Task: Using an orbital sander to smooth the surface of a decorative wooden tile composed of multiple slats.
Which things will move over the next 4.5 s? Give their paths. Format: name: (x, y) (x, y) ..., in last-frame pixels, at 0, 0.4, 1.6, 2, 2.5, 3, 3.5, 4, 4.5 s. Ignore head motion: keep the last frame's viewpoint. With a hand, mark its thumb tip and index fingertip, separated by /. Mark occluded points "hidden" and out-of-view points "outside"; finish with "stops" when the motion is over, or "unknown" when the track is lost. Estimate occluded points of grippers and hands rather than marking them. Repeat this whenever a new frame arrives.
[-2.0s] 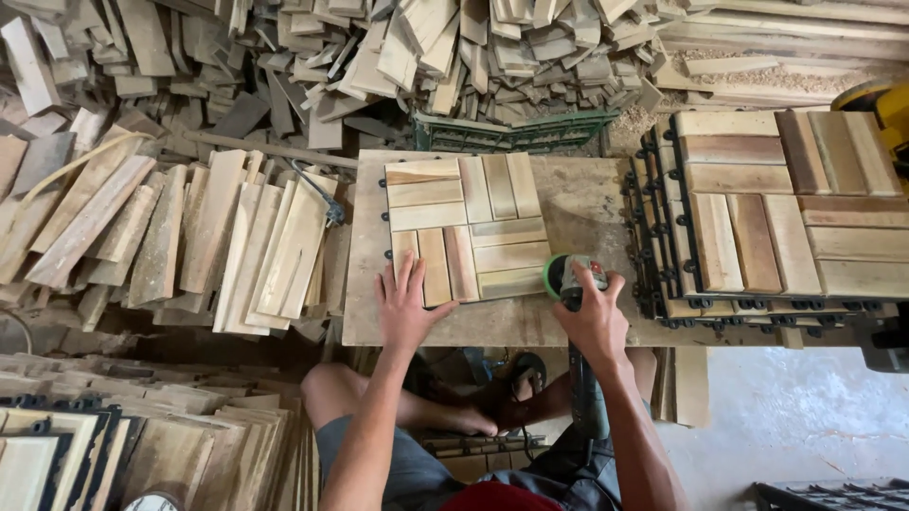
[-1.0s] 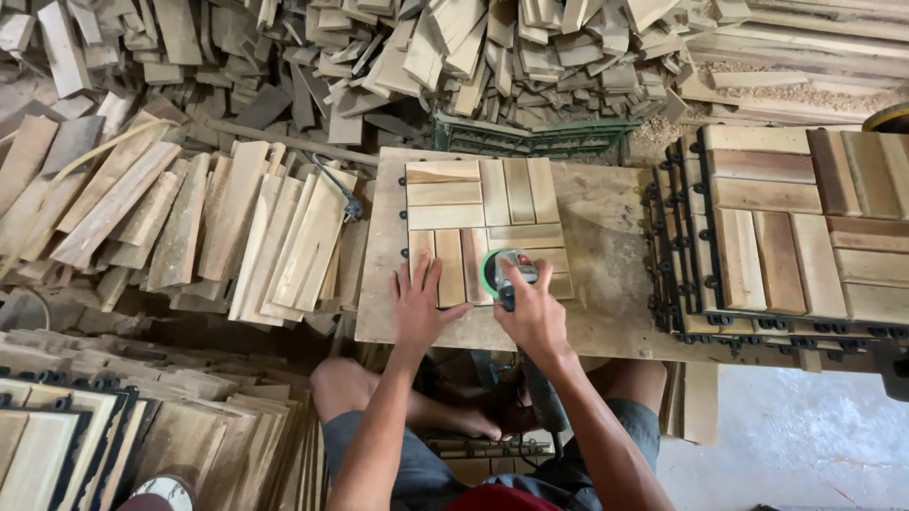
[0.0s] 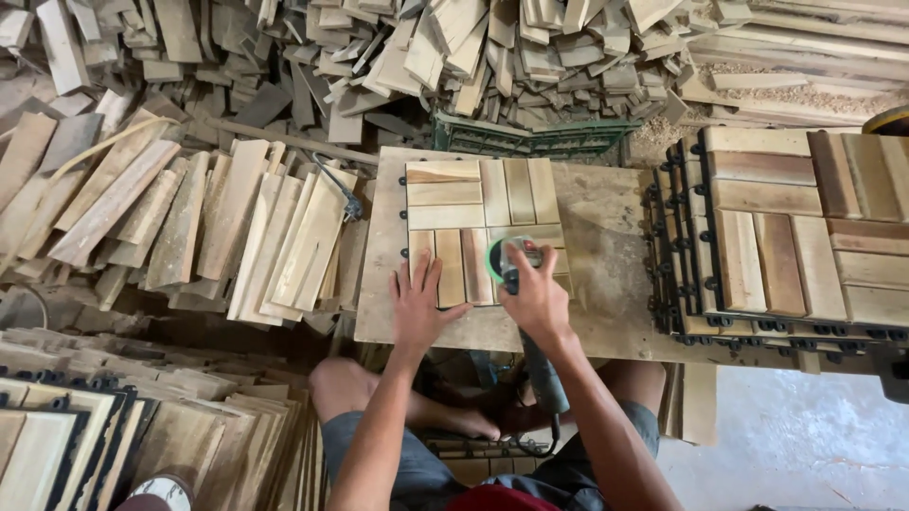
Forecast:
orbital sander with green pad: (513, 268) (573, 262) (528, 241) (531, 237) (573, 252) (517, 266) (570, 261) (533, 266) (522, 269)
right hand: (503, 291)/(510, 249) (564, 281)/(578, 241) (516, 264)/(525, 222) (522, 260)/(529, 218) (557, 271)/(573, 231) (509, 292)/(512, 247) (557, 282)/(572, 244) (521, 291)/(529, 246) (508, 292)/(516, 245)

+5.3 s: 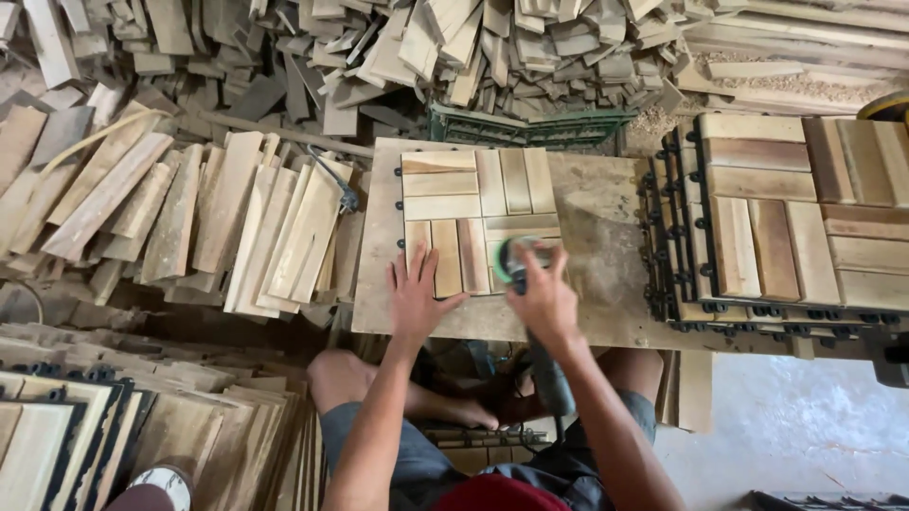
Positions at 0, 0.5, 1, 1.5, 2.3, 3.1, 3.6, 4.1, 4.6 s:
orbital sander with green pad: (521, 268) (576, 270) (500, 276) (563, 274) (582, 287) (560, 287) (546, 283) (553, 277) (522, 278)
right hand: (511, 294)/(517, 250) (565, 294)/(579, 254) (492, 307)/(496, 259) (550, 302)/(566, 259) (569, 310)/(587, 272) (549, 315)/(561, 271) (533, 310)/(547, 268) (538, 306)/(550, 263) (512, 307)/(518, 260)

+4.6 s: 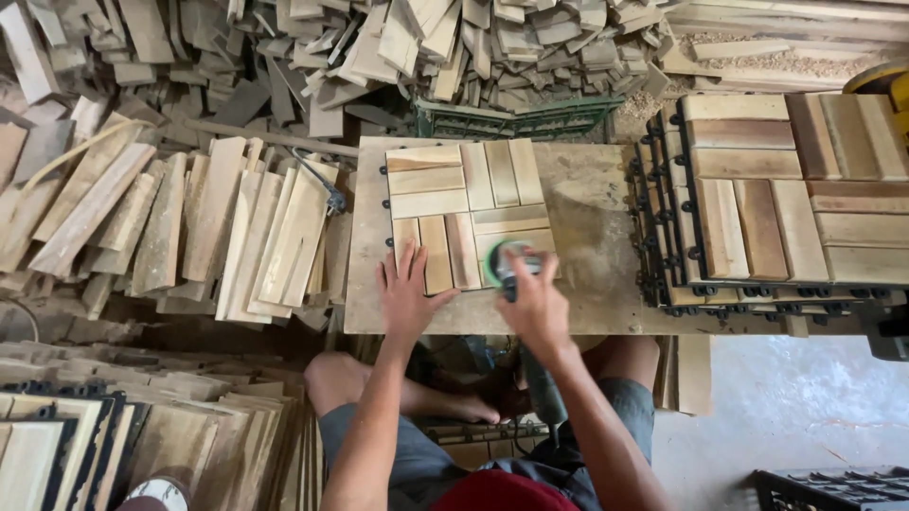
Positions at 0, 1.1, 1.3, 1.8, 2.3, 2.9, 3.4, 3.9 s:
orbital sander with green pad: (511, 271) (522, 258) (562, 252) (503, 255) (572, 265) (511, 248) (513, 239) (556, 221)
right hand: (503, 300)/(506, 254) (512, 283)/(518, 239) (551, 276)/(563, 232) (493, 282)/(495, 237) (559, 284)/(575, 247) (497, 277)/(504, 236) (501, 264)/(508, 222) (542, 241)/(557, 201)

